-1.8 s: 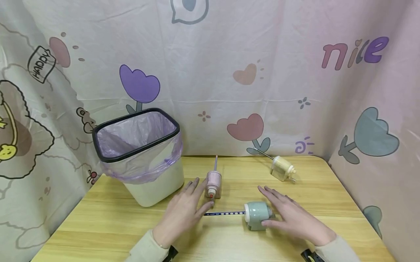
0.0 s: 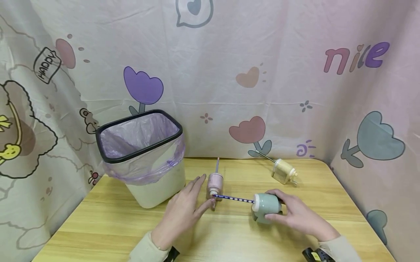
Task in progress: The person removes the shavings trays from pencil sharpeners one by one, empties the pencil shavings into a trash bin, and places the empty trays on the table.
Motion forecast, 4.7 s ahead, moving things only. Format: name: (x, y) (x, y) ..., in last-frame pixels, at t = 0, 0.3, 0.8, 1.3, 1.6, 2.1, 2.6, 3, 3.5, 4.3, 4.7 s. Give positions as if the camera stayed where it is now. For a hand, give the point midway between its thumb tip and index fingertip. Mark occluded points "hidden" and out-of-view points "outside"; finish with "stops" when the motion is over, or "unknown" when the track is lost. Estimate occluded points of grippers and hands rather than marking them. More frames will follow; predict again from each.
green pencil sharpener with blue pencil: (266, 206) (269, 202) (269, 200) (265, 200) (262, 200) (259, 202) (256, 204) (253, 206) (251, 207) stops
clear plastic shavings tray: hidden hidden (255, 206) (251, 206) (248, 207) (245, 210) (242, 213) (240, 215) (237, 216) stops
left hand: (205, 189) (201, 187) (203, 189) (212, 195) (218, 198) (225, 206) (230, 205) (233, 209) (233, 216) (237, 215) (237, 215)
right hand: (261, 208) (265, 203) (265, 201) (261, 201) (259, 202) (254, 203) (251, 205) (249, 207) (246, 209) stops

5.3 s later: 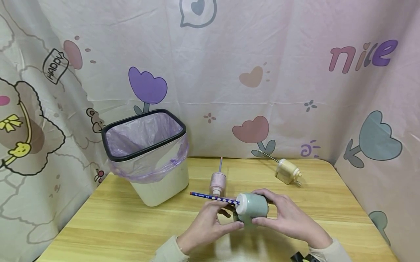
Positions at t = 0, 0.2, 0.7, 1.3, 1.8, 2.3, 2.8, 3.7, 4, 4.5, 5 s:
green pencil sharpener with blue pencil: (251, 207) (252, 207) (251, 207) (252, 207) (255, 205) (258, 205) (263, 200) (272, 202) (271, 206) (272, 211) (271, 212)
clear plastic shavings tray: (237, 216) (237, 216) (237, 215) (236, 215) (237, 213) (237, 211) (236, 205) (230, 204) (225, 201) (214, 190) (203, 181)
left hand: (239, 216) (240, 215) (240, 217) (239, 215) (236, 212) (234, 212) (229, 208) (222, 208) (216, 204) (204, 193) (194, 184)
right hand: (247, 209) (246, 209) (246, 209) (247, 209) (250, 207) (251, 206) (257, 202) (267, 200) (266, 206) (265, 211) (264, 214)

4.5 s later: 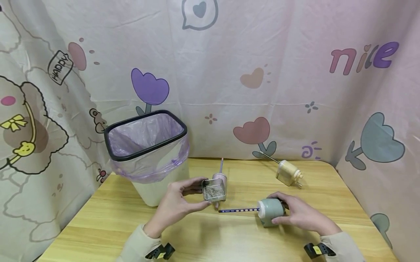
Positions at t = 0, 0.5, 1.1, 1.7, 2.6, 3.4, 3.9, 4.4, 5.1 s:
clear plastic shavings tray: (214, 190) (204, 181) (195, 172) (185, 164) (158, 153) (140, 142) (135, 138) (132, 135) (127, 134)
left hand: (205, 194) (194, 184) (186, 175) (173, 167) (145, 155) (126, 145) (118, 141) (117, 139) (113, 135)
right hand: (265, 212) (264, 215) (262, 208) (255, 186) (220, 152) (197, 141) (185, 137) (179, 134) (177, 127)

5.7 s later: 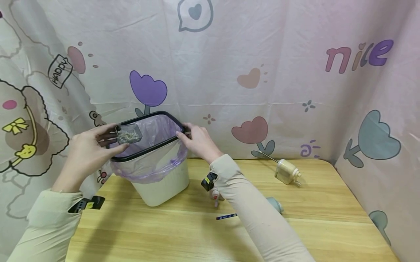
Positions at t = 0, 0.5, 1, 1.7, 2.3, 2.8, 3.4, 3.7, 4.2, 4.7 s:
clear plastic shavings tray: (129, 134) (131, 133) (132, 134) (131, 134) (131, 134) (132, 134) (132, 134) (134, 134) (136, 133) (136, 129)
left hand: (117, 136) (118, 135) (119, 134) (119, 134) (120, 134) (120, 134) (123, 134) (124, 134) stops

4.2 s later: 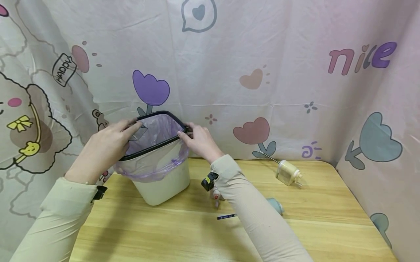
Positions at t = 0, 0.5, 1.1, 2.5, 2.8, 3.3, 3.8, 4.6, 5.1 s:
clear plastic shavings tray: (138, 132) (139, 128) (140, 129) (149, 136) (160, 145) (181, 166) (197, 185) (206, 197) (209, 202)
left hand: (127, 131) (128, 130) (130, 130) (138, 139) (149, 148) (170, 169) (187, 188) (197, 200) (201, 205)
right hand: (176, 127) (176, 127) (176, 127) (194, 129) (201, 131) (215, 136) (225, 142) (235, 151) (240, 156)

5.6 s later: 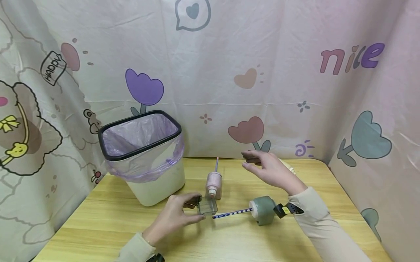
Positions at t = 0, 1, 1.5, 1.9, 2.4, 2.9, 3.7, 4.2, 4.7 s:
clear plastic shavings tray: (207, 206) (215, 218) (222, 223) (224, 224) stops
left hand: (200, 209) (208, 222) (214, 228) (216, 229) (217, 231) (218, 232) (208, 223) (197, 206) (194, 200)
right hand: (239, 159) (243, 167) (243, 170) (244, 170) (244, 171) (244, 175) (241, 179) (231, 177) (220, 174)

